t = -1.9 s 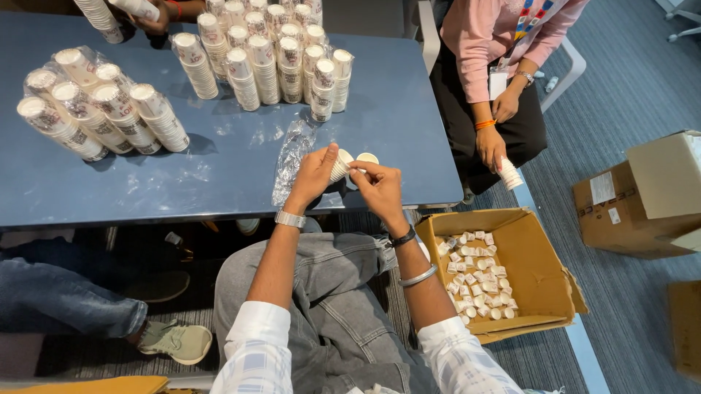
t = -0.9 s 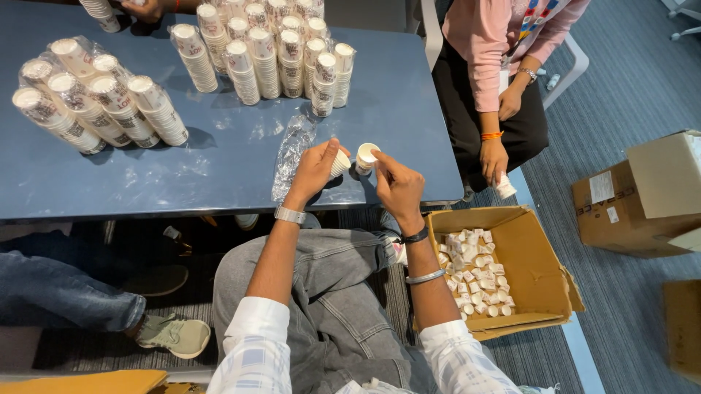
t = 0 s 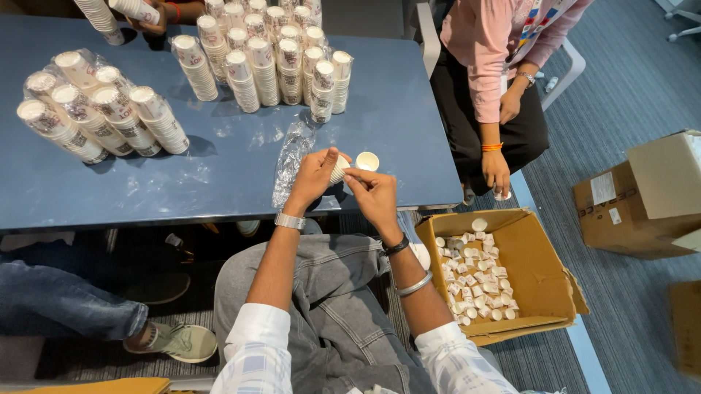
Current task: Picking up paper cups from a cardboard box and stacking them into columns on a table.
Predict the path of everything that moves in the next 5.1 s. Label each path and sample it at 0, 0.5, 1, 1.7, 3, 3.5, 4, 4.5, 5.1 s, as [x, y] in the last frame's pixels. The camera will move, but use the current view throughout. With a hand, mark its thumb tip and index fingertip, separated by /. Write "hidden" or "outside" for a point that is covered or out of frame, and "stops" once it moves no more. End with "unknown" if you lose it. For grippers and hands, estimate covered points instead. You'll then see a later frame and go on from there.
stack of nested white paper cups: [338, 169] [335, 169] [335, 170] [333, 169] [330, 170] [329, 169] [331, 160] stops
white paper cup: hidden [369, 144] [366, 162] [367, 162] hidden hidden hidden hidden hidden
white paper cup: hidden hidden hidden hidden hidden hidden [338, 157] [368, 143] [371, 159]
left hand: [335, 147]/[347, 163] [332, 145]/[344, 162] [332, 146]/[345, 162] [328, 144]/[342, 163] [324, 142]/[343, 163] [319, 139]/[343, 162] [323, 144]/[334, 140] [335, 153]/[338, 146] [336, 151]/[336, 144]
right hand: [348, 176]/[346, 168] [377, 157]/[377, 145] [369, 169]/[374, 149] [343, 177]/[344, 172] [370, 167]/[379, 144] [348, 177]/[348, 164] [345, 168]/[344, 162] [380, 154]/[381, 145] [377, 162]/[377, 149]

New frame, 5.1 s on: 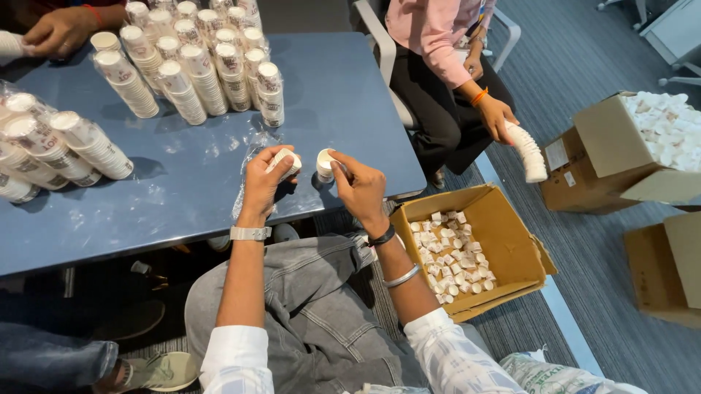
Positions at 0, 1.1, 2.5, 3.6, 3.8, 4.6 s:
white paper cup: hidden [305, 145] [325, 157] hidden hidden hidden
white paper cup: hidden hidden [291, 161] [325, 156] stops
right hand: [333, 161]/[331, 148] [318, 157]/[317, 147] [302, 173]/[301, 165] [337, 164]/[334, 148] [314, 178]/[324, 144] [297, 171]/[295, 169]

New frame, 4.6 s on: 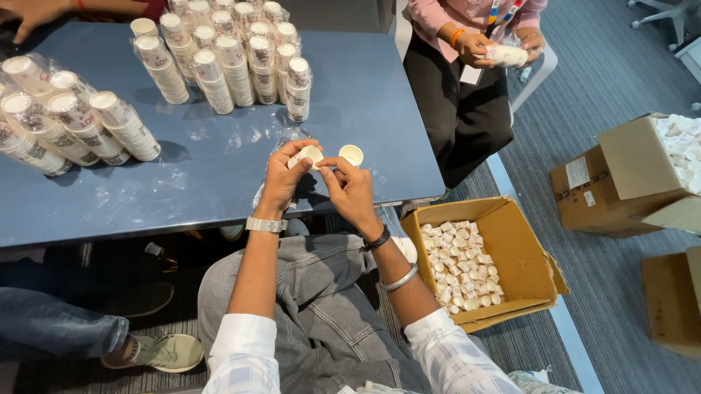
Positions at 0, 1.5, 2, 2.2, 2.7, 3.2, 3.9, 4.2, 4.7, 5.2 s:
white paper cup: [311, 156] [346, 162] [350, 160] hidden hidden hidden hidden hidden hidden hidden
white paper cup: hidden hidden [313, 159] [331, 148] [352, 156] [347, 157] hidden hidden hidden hidden
white paper cup: hidden hidden hidden hidden hidden [305, 162] [354, 137] [348, 148] [334, 178] [334, 178]
left hand: [311, 159]/[315, 143] [310, 161]/[305, 139] [316, 165]/[312, 148] [312, 160]/[308, 145] [308, 159]/[304, 144] [310, 163]/[309, 149] [290, 150]/[301, 139] [295, 150]/[300, 141] [303, 158]/[303, 144] [316, 156]/[312, 142]
right hand: [322, 168]/[320, 165] [334, 167]/[340, 144] [321, 171]/[320, 167] [345, 158]/[343, 151] [364, 165]/[360, 158] [319, 175]/[317, 167] [366, 148]/[366, 141] [359, 156]/[357, 144] [339, 179]/[362, 137] [431, 257]/[430, 254]

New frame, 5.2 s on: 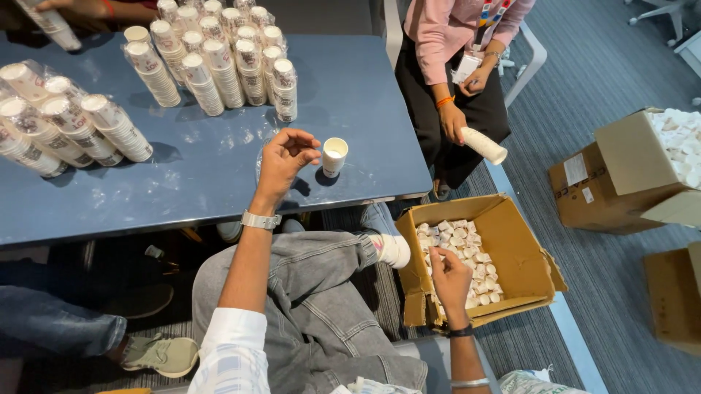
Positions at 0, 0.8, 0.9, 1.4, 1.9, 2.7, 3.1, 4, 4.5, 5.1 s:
white paper cup: hidden hidden hidden hidden hidden outside [160, 367] [312, 263] [312, 255] [360, 189]
white paper cup: hidden hidden hidden hidden hidden hidden [138, 359] [289, 276] [296, 272] [310, 253]
left hand: [315, 150]/[311, 137] [130, 231]/[125, 223] [161, 262]/[170, 261] [264, 326]/[260, 322] outside outside/[168, 381] [182, 330]/[207, 296] [300, 270]/[294, 267] [289, 256]/[297, 257] [301, 235]/[307, 241]
right hand: [431, 251]/[431, 248] [255, 341]/[253, 335] [263, 323]/[261, 319] outside outside outside [158, 383]/[120, 381] [295, 275]/[303, 250] [300, 257]/[299, 236] [353, 196]/[358, 186]

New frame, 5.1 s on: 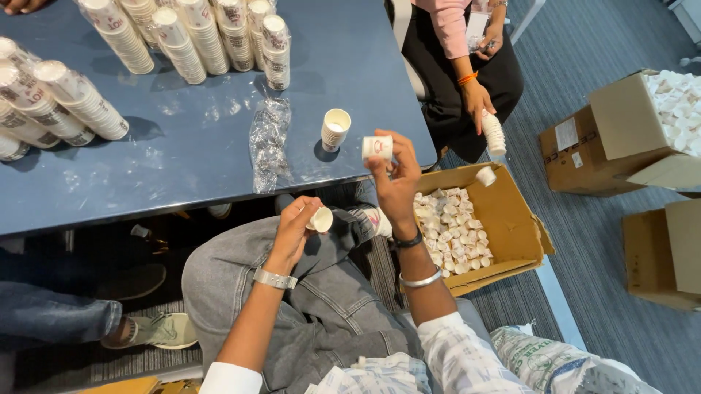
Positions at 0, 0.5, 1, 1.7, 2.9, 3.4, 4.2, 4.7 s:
white paper cup: [378, 149] [346, 113] [338, 126] [338, 126] hidden hidden hidden hidden
white paper cup: [321, 219] [319, 224] [315, 223] [319, 211] [335, 124] [335, 124] [335, 124] hidden
white paper cup: hidden hidden hidden [306, 226] [306, 225] [304, 224] [352, 104] [309, 115]
left hand: [313, 201]/[319, 207] [312, 205]/[319, 210] [305, 206]/[315, 214] [299, 205]/[313, 209] [296, 205]/[310, 213] stops
right hand: [371, 156]/[375, 146] [345, 129]/[348, 124] [323, 204]/[329, 189] [327, 224]/[325, 218] [320, 159]/[341, 116] [317, 241]/[311, 232] [364, 114]/[364, 108] [335, 129]/[344, 98]

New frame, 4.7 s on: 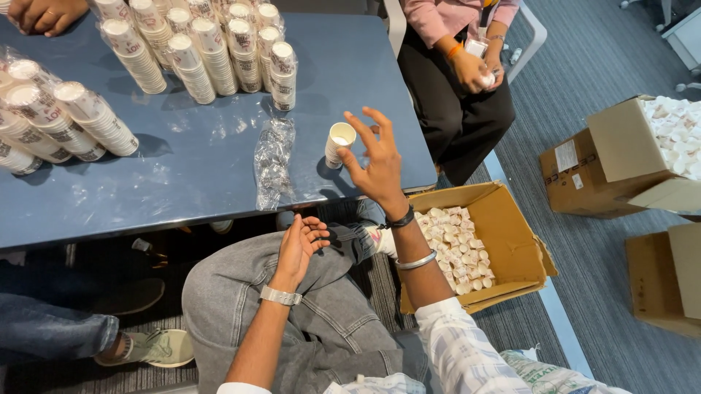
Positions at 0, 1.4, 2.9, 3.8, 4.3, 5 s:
left hand: [297, 215]/[317, 222] outside outside outside outside outside
right hand: [341, 144]/[351, 116] [175, 308]/[171, 302] [129, 372]/[130, 368] [129, 374]/[130, 370] [127, 379]/[127, 374] [144, 363]/[139, 359]

